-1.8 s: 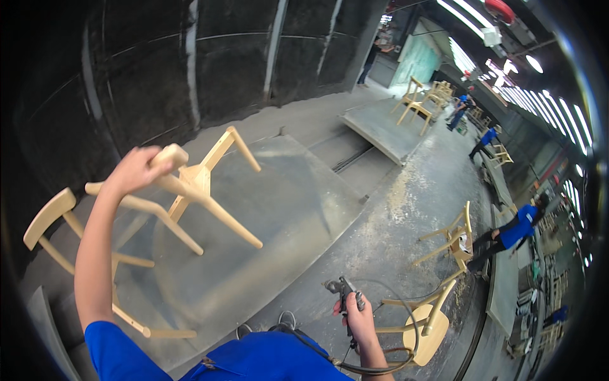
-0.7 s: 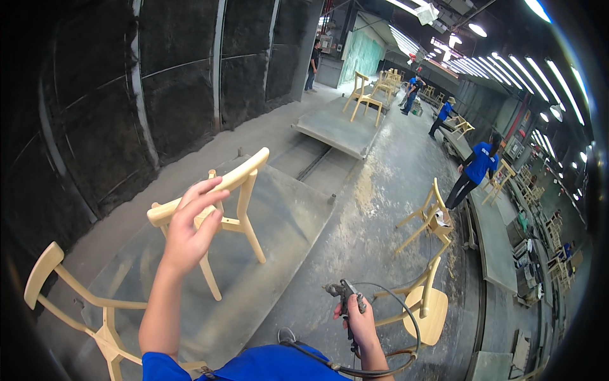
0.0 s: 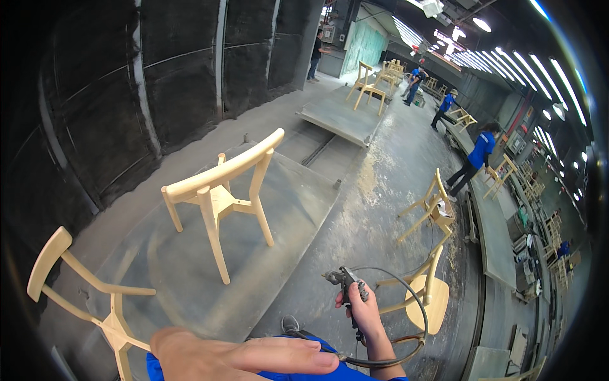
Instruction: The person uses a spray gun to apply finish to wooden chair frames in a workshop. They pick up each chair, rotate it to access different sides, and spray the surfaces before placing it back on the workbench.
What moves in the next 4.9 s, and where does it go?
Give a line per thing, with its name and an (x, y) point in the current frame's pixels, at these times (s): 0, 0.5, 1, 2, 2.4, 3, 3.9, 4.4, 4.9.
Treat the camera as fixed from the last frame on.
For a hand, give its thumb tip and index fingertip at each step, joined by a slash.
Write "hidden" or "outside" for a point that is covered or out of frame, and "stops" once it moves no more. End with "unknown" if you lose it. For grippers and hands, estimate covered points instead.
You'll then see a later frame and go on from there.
light wooden chair frame: (219, 201) (219, 201) (219, 201) (223, 201) (214, 190) (209, 183) (212, 178) (217, 174) (218, 173)
metal spray gun with hose: (346, 284) (357, 264) (391, 225) (375, 171) (371, 167) (371, 168) (368, 168) (369, 170) (362, 167)
left hand: outside (161, 228)/(172, 229) (182, 201)/(169, 206) (206, 171)/(202, 179) (180, 128)/(179, 144) (163, 115)/(144, 106) (169, 116)/(154, 100) (178, 110)/(166, 93) (180, 105)/(168, 89)
right hand: (353, 282)/(343, 287) (363, 262)/(354, 270) (397, 221)/(386, 228) (382, 167)/(369, 177) (380, 163)/(364, 171) (381, 164)/(365, 170) (376, 162)/(361, 169) (379, 165)/(364, 176) (379, 159)/(356, 171)

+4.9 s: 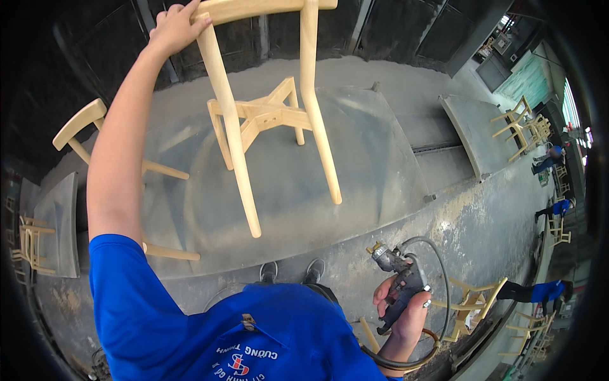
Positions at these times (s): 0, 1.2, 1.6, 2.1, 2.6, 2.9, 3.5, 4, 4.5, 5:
light wooden chair frame: (265, 113) (268, 112) (270, 112) (270, 114) (296, 145) (300, 155) (304, 160) (330, 137) stops
metal spray gun with hose: (404, 273) (430, 300) (435, 312) (394, 315) (402, 302) (404, 299) (413, 294) (425, 341) (383, 316) (368, 299)
left hand: (206, 20)/outside (198, 18)/(193, 17) (200, 19)/(194, 19) (198, 17)/(195, 18) (226, 116)/(214, 91) (241, 178)/(224, 143) (306, 200)/(296, 177) (308, 133)/(313, 120) (193, 175)/(197, 173) (200, 234)/(188, 218)
right hand: (431, 296)/(399, 263) (459, 321)/(410, 311) (459, 345)/(416, 314) (408, 321)/(388, 316) (408, 307)/(394, 302) (409, 302)/(394, 304) (421, 298)/(403, 297) (433, 366)/(418, 330) (392, 319)/(377, 316) (378, 303)/(367, 301)

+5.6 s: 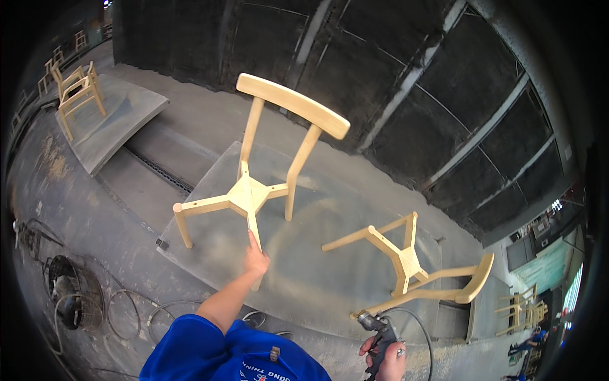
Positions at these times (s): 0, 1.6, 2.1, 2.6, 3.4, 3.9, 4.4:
metal spray gun with hose: (383, 331) (314, 265) (266, 253) (255, 181) (477, 209) (410, 309) outside
left hand: (264, 254)/(246, 231) (214, 211)/(207, 219) (212, 207)/(204, 215) (213, 208)/(204, 213) (211, 207)/(203, 211) (203, 209)/(198, 204) (191, 218)/(187, 214)
right hand: (401, 338)/(369, 346) (307, 295)/(311, 277) (238, 277)/(267, 268) (245, 201)/(259, 190) (519, 207)/(463, 222) (440, 325)/(397, 311) outside

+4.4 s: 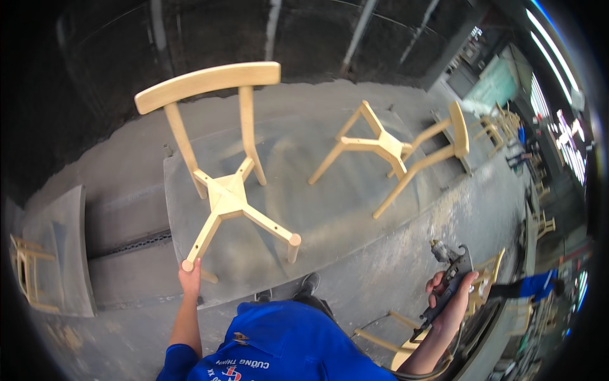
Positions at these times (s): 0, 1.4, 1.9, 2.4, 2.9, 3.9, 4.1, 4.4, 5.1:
light wooden chair frame: (226, 194) (223, 172) (223, 171) (222, 175) (224, 176) (231, 211) (211, 218) (204, 205) (224, 219)
metal spray gun with hose: (454, 268) (398, 321) (380, 323) (355, 328) (364, 322) (377, 309) (378, 306) (380, 302) (391, 307)
left hand: (198, 260)/(191, 260) (200, 224)/(195, 225) (218, 248)/(212, 247) (219, 251)/(212, 247) (224, 256)/(215, 250) (222, 253)/(230, 260) (210, 261)/(219, 266) (245, 244)/(238, 243) (172, 237)/(164, 230)
right hand: (478, 270)/(444, 274) (410, 320)/(394, 321) (405, 340)/(375, 327) (359, 355)/(360, 325) (374, 343)/(365, 318) (388, 319)/(376, 307) (388, 317)/(376, 305) (394, 310)/(378, 301) (406, 315)/(383, 315)

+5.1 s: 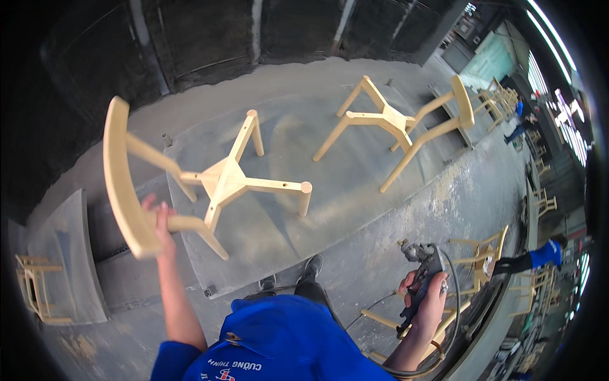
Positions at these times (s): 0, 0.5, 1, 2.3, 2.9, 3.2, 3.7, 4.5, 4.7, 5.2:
light wooden chair frame: (225, 180) (216, 161) (187, 172) (181, 186) (185, 192) (188, 190) (191, 184) (195, 172) stops
metal spray gun with hose: (427, 263) (423, 263) (436, 256) (441, 243) (439, 242) (418, 213) (425, 217) (379, 267) (357, 261) (326, 247)
left hand: (164, 204)/(156, 199) (131, 143)/(129, 147) (95, 186)/(97, 188) (89, 208)/(90, 215) (91, 213)/(92, 219) (95, 213)/(96, 219) (98, 207)/(100, 212) (116, 176)/(117, 178) stops
right hand: (446, 269)/(418, 274) (447, 271)/(411, 272) (455, 257)/(430, 261) (460, 238)/(436, 251) (454, 235)/(435, 246) (441, 212)/(408, 223) (444, 220)/(418, 225) (402, 267)/(381, 286) (377, 258)/(359, 279) (342, 239)/(325, 253)

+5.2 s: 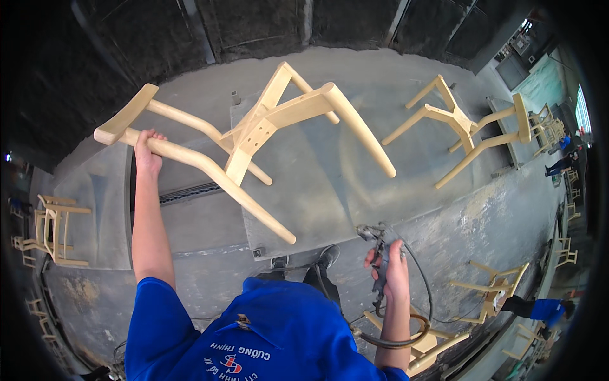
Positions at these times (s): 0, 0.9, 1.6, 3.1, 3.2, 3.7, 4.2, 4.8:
light wooden chair frame: (249, 134) (249, 129) (249, 129) (278, 122) (288, 124) (315, 139) stops
metal spray gun with hose: (380, 242) (366, 248) (390, 319) (382, 330) (384, 333) (379, 339) (370, 343) (375, 334)
left hand: (152, 130)/(152, 132) (147, 129)/(148, 132) (158, 119)/(159, 120) (245, 111)/(241, 109) (258, 113)/(253, 110) (281, 165)/(282, 155) (109, 111)/(111, 110) (196, 88)/(205, 71)
right hand: (399, 237)/(376, 248) (379, 244)/(362, 253) (408, 319)/(384, 325) (399, 346)/(377, 331) (401, 350)/(375, 334) (397, 363)/(363, 343) (380, 365)/(364, 333) (385, 348)/(356, 337)

